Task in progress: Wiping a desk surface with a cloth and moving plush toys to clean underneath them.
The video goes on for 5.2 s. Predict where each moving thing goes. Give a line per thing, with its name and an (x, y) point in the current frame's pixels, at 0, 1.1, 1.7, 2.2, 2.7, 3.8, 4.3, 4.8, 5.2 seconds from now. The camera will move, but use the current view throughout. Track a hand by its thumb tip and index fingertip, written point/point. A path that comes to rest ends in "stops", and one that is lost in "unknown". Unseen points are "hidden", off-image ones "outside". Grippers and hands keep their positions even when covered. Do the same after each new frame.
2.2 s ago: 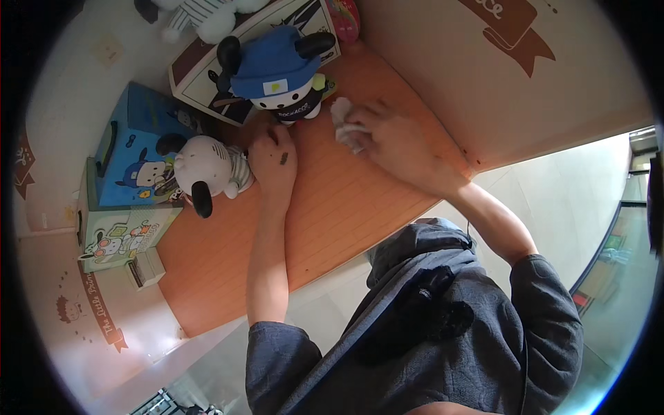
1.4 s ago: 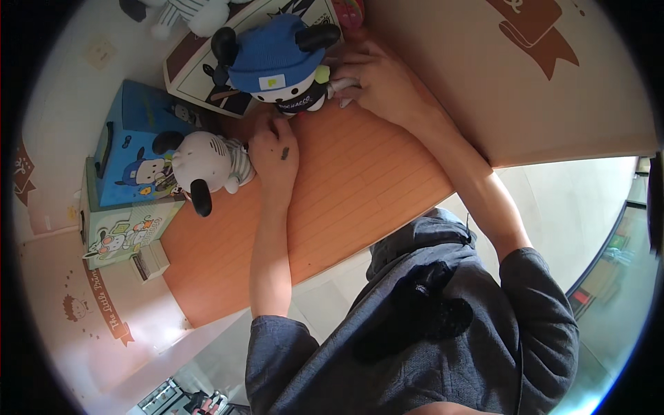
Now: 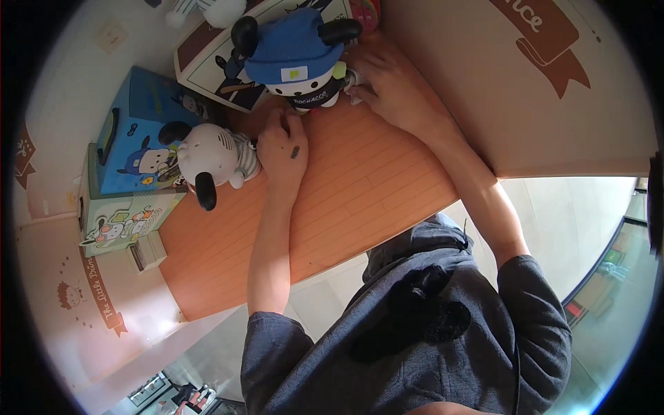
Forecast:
light gray cleaning cloth: (354, 85) (361, 84) (372, 78) (372, 79) (369, 82) (374, 81) (371, 67) (366, 70) (377, 60)
right hand: (358, 87)/(341, 60) (361, 89)/(344, 64) (373, 84)/(362, 63) (372, 83)/(361, 65) (370, 83)/(359, 66) (373, 84)/(363, 71) (369, 75)/(363, 46) (358, 75)/(354, 50) (365, 70)/(368, 50)

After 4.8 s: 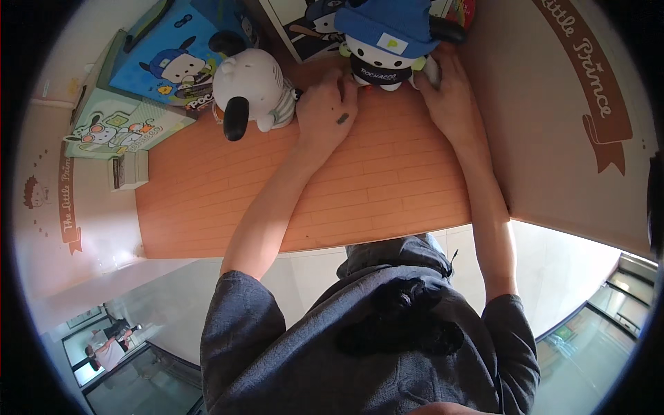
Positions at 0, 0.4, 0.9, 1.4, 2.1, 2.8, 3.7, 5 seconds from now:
light gray cleaning cloth: (428, 72) (442, 67) (441, 71) (455, 68) (413, 168) (368, 178) (488, 160) (394, 174)
left hand: (347, 82)/(341, 88) (348, 79)/(343, 86) (349, 81)/(344, 85) (347, 79)/(342, 83) (349, 78)/(343, 82) (346, 78)/(340, 76) (343, 78)/(337, 81) (345, 76)/(339, 73)
right hand: (419, 73)/(427, 49) (429, 71)/(437, 55) (432, 70)/(441, 58) (438, 62)/(450, 50) (398, 209)/(412, 153) (357, 231)/(373, 171) (433, 198)/(459, 151) (343, 235)/(355, 187)

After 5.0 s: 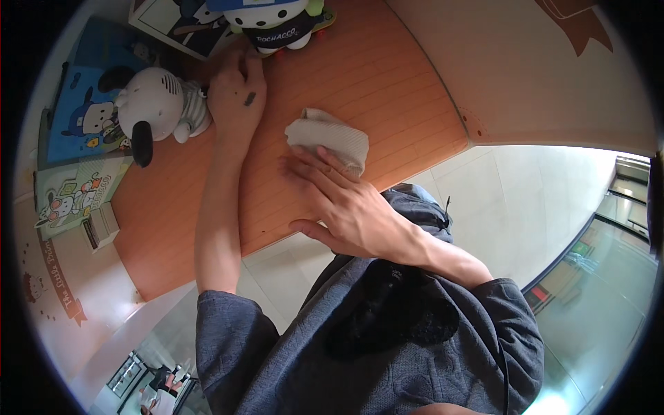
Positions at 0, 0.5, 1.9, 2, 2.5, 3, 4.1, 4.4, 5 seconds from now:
light gray cleaning cloth: (330, 139) (390, 91) (445, 83) (441, 87) (369, 113) (443, 87) (424, 90) (358, 122) (442, 92)
right hand: (296, 224)/(291, 167) (360, 141)/(368, 93) (404, 103)/(417, 73) (387, 114)/(400, 78) (313, 182)/(321, 133) (398, 117)/(405, 86) (368, 130)/(375, 97) (306, 197)/(296, 149) (387, 127)/(393, 94)

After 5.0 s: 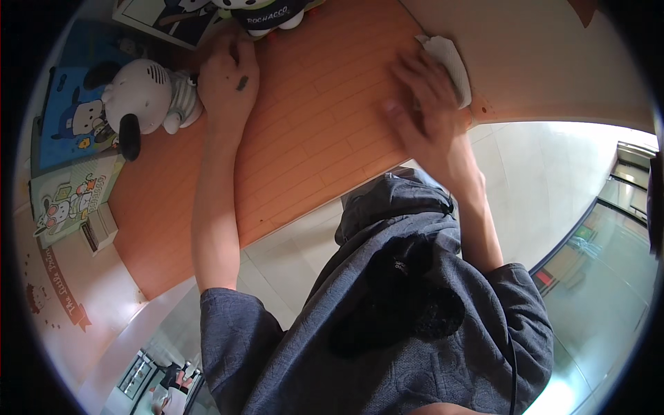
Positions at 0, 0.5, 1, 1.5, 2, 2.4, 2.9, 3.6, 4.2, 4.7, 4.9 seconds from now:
light gray cleaning cloth: (448, 68) (361, 117) (339, 120) (319, 115) (303, 139) (383, 96) (359, 143) hidden hidden hidden hidden
left hand: (242, 43)/(242, 42) (245, 40)/(242, 43) (250, 31)/(247, 36) (248, 32)/(244, 32) (248, 38)/(244, 33) (242, 39)/(241, 39) (254, 58)/(263, 48) (377, 118)/(381, 86) (328, 138)/(341, 105) (269, 171)/(275, 141) (242, 183)/(243, 153)
right hand: (391, 105)/(397, 71) (344, 200)/(326, 161) (335, 175)/(332, 115) (326, 160)/(326, 102) (308, 183)/(299, 122) (377, 135)/(398, 87) (382, 172)/(373, 135) (364, 149)/(342, 130) (316, 163)/(298, 142) (247, 204)/(232, 190) (229, 216)/(214, 203)

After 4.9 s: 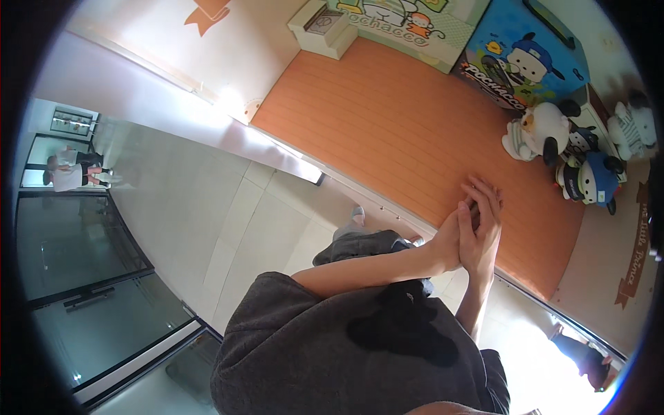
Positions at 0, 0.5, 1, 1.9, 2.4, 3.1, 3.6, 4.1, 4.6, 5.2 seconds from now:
left hand: (474, 202)/(495, 196) (446, 188)/(469, 179) (419, 182)/(433, 160) (390, 164)/(384, 137) (476, 217)/(470, 186) (504, 238)/(496, 199) (452, 201)/(429, 158) (392, 178)/(362, 132) (384, 189)/(369, 143) (448, 220)/(455, 176)
right hand: (462, 210)/(463, 191) (431, 194)/(432, 175) (387, 178)/(384, 160) (363, 174)/(357, 158) (461, 214)/(456, 196) (491, 224)/(487, 213) (423, 180)/(417, 170) (330, 159)/(324, 151) (328, 170)/(326, 163) (414, 219)/(421, 210)

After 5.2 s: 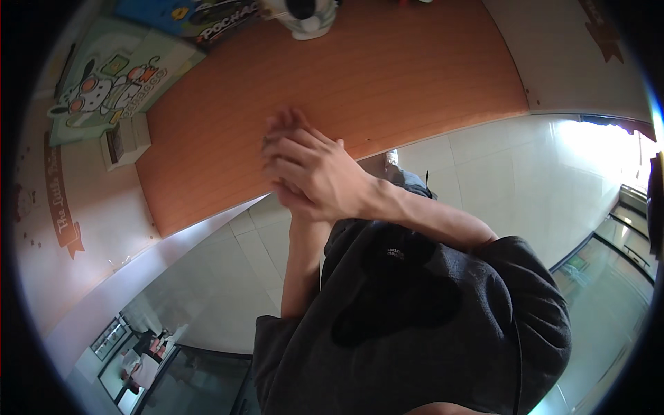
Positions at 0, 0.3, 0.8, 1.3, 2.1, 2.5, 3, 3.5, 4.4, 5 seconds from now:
light gray cleaning cloth: hidden (339, 148) (332, 147) (381, 122) (383, 92) (398, 81) (407, 77) (378, 75) (400, 51) (430, 72)
left hand: (339, 144)/(292, 113) (353, 144)/(308, 106) (339, 154)/(308, 107) (394, 128)/(366, 81) (396, 123)/(394, 82) (408, 103)/(393, 68) (421, 97)/(412, 62) (393, 90)/(377, 60) (404, 80)/(398, 53) (432, 99)/(433, 69)
right hand: (281, 195)/(279, 182) (337, 251)/(324, 238) (361, 248)/(343, 234) (392, 225)/(375, 214) (480, 113)/(479, 98) (475, 113)/(472, 101) (476, 115)/(475, 103) (475, 115)/(474, 103) (469, 115)/(466, 106) (472, 119)/(467, 109)

